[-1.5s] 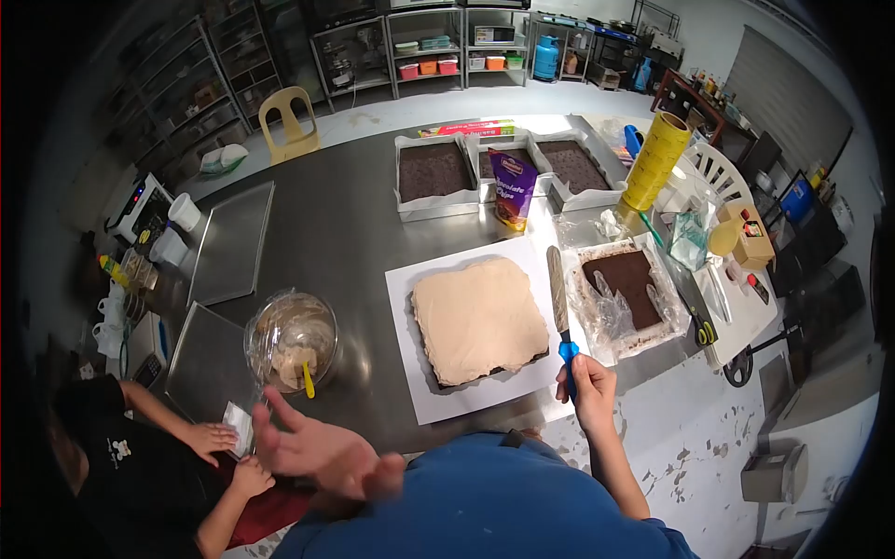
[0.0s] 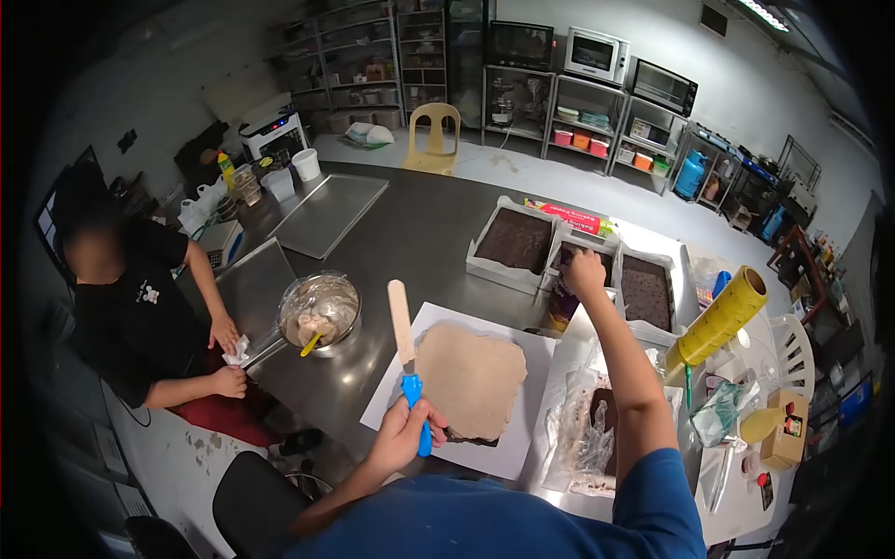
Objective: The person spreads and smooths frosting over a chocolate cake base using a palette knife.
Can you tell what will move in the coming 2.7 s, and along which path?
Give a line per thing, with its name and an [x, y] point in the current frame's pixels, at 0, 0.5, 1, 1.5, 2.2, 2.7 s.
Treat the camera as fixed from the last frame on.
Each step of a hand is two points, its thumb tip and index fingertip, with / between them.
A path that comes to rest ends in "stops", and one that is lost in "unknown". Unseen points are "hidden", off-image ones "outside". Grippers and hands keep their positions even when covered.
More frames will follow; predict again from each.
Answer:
blue-handled palette knife: [410, 369] [500, 303] [570, 249] [573, 258] [591, 256] [599, 254]
purple bag of chocolate chips: [564, 296] [576, 315] [584, 324] [586, 329] [589, 340] [593, 334]
left hand: [422, 402]/[433, 413] [511, 359]/[496, 354] [582, 288]/[571, 274] [591, 301]/[576, 283] [594, 308]/[585, 285] [589, 299]/[588, 281]
right hand: [572, 265]/[576, 260] [597, 290]/[590, 287] [587, 290]/[585, 295] [593, 305]/[588, 301] [591, 312]/[589, 319] [615, 309]/[616, 308]

